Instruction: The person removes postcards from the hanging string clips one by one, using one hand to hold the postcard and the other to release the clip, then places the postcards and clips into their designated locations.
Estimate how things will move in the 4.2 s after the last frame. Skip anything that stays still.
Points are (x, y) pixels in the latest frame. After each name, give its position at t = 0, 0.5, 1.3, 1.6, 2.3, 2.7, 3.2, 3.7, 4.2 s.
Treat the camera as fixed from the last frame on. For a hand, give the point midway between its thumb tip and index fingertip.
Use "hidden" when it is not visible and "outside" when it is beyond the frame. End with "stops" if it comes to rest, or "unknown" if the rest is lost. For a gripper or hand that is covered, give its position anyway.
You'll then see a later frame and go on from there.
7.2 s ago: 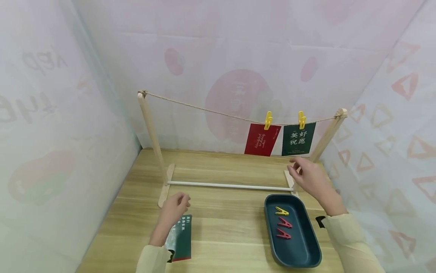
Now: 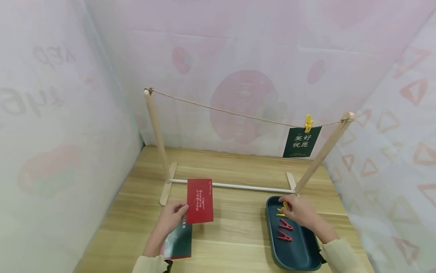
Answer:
red postcard: (200, 201) (190, 212) (182, 228) (179, 231) (179, 233) stops
yellow clip: (286, 207) (285, 227) (283, 240) (284, 241) hidden hidden (289, 243) stops
left hand: (184, 206) (173, 219) (166, 232) (163, 235) (160, 236) (156, 230) (155, 214) (165, 197) (186, 190)
right hand: (274, 206) (272, 230) (271, 241) (273, 239) (275, 239) (276, 237) (278, 214) (294, 186) (310, 151)

